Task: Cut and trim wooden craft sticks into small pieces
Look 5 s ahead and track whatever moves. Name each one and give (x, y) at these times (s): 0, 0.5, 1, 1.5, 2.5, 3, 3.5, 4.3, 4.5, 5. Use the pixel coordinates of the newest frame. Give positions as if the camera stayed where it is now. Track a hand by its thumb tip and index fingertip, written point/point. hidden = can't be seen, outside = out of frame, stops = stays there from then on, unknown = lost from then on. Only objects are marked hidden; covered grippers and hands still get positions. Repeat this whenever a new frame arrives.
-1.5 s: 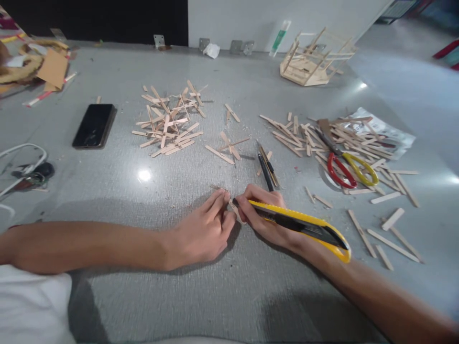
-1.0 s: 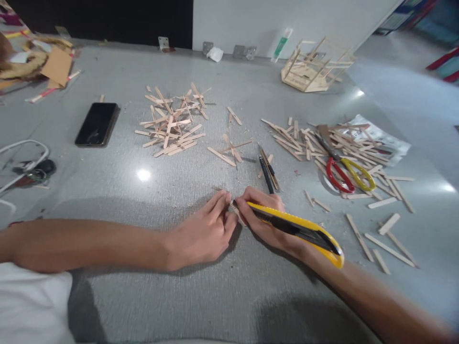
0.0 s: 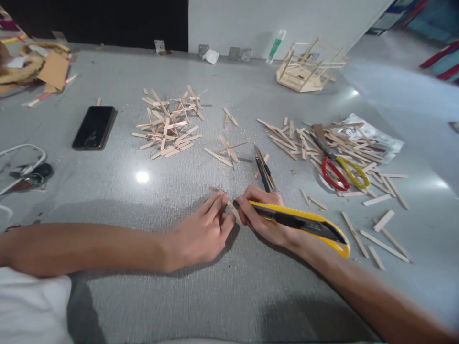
yellow utility knife: (294, 220) (291, 217) (290, 216) (284, 217) (298, 217) (290, 220) (291, 232) (300, 232) (302, 222) (290, 217)

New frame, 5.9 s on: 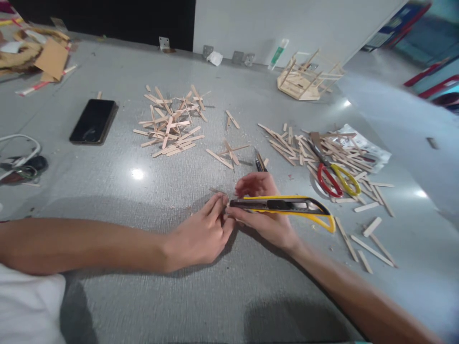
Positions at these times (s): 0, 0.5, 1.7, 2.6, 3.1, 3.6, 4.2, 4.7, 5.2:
yellow utility knife: (283, 205) (287, 207) (298, 222) (299, 221) (298, 223) (294, 226) (297, 236) (303, 246) (325, 231)
wooden craft stick: (231, 212) (233, 213) (240, 216) stops
right hand: (230, 206)/(244, 184) (260, 199)/(267, 192) (279, 213)/(276, 214) (283, 212)/(277, 214) (280, 216)/(274, 216) (271, 213)/(278, 229) (272, 225)/(282, 238) (275, 230)/(288, 245) (304, 216)/(303, 236)

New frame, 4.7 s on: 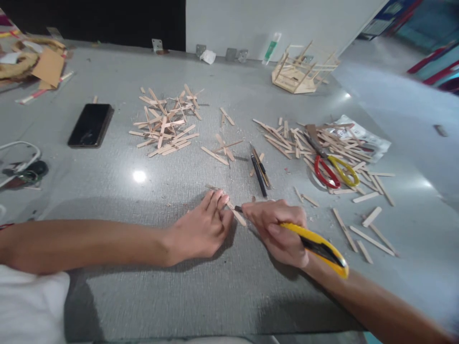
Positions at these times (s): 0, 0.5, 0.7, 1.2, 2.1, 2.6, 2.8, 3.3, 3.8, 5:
yellow utility knife: (294, 235) (314, 219) (308, 216) (281, 220) (247, 221) (239, 223) (228, 226) (301, 185) (318, 195) (297, 208)
wooden craft stick: (235, 211) (233, 209) (230, 221) (264, 180) (260, 167) (255, 190) (250, 196) (222, 209) (240, 213) (241, 210)
left hand: (221, 225)/(226, 209) (223, 231)/(227, 211) (213, 218)/(224, 212) (252, 194)/(238, 203) (247, 179)/(234, 191) (242, 190)/(243, 194) (242, 179)/(233, 189) (226, 198)/(214, 197) (199, 225)/(232, 206) (215, 217)/(231, 203)
right hand: (266, 220)/(280, 235) (292, 205)/(295, 226) (292, 197)/(288, 216) (259, 204)/(260, 214) (239, 210)/(226, 202) (239, 210)/(223, 205) (239, 210)/(231, 209) (285, 179)/(284, 181) (300, 178)/(299, 207) (280, 194)/(281, 217)

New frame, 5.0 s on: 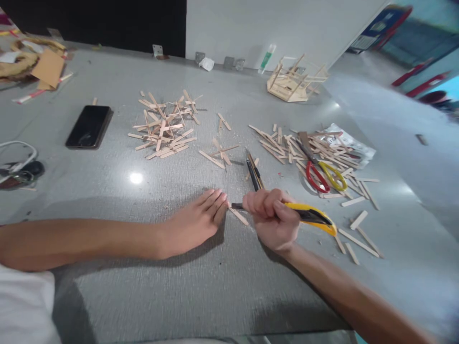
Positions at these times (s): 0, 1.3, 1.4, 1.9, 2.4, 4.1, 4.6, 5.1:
yellow utility knife: (288, 211) (297, 229) (299, 227) (291, 217) (290, 212) (286, 223) (286, 223) (303, 225)
left hand: (212, 220)/(227, 207) (217, 219)/(227, 204) (216, 219)/(228, 204) (216, 219)/(228, 204) (218, 218)/(228, 205) (220, 222)/(227, 205) stops
right hand: (273, 199)/(273, 220) (274, 212)/(275, 234) (276, 210)/(277, 233) (271, 201)/(272, 225) (271, 199)/(273, 223) (259, 210)/(264, 228) (262, 210)/(267, 232) unknown

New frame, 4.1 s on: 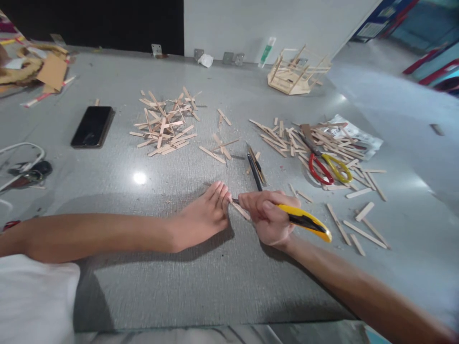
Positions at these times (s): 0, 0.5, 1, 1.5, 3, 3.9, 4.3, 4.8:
yellow utility knife: (285, 212) (285, 212) (302, 213) (322, 215) (295, 172) stops
wooden craft stick: (238, 208) (237, 208) (237, 210) (236, 208) (270, 135) (265, 191) (267, 198) (267, 201)
scissors with red and yellow handles: (316, 153) (316, 153) (316, 153) (316, 153) (333, 133) (256, 231) stops
left hand: (222, 216)/(228, 200) (223, 217)/(229, 201) (223, 218)/(231, 203) (214, 211)/(226, 198) (234, 143)/(207, 201) (247, 199)/(233, 241) (250, 205)/(235, 245) (249, 207)/(237, 244)

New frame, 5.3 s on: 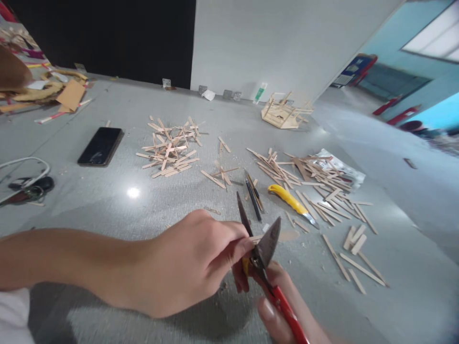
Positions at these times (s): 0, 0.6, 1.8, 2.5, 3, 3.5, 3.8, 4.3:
left hand: (257, 243)/(244, 284) (253, 240)/(243, 279) (247, 243)/(226, 267) (254, 235)/(228, 272) (253, 240)/(232, 275) (261, 238)/(236, 280) (262, 240)/(236, 282) (260, 238)/(239, 284)
right hand: (257, 306)/(242, 263) (252, 289)/(252, 298) (248, 281)/(246, 297) (250, 287)/(241, 285) (254, 290)/(231, 263) (256, 297)/(233, 249) (255, 296)/(230, 249) (252, 291)/(231, 255)

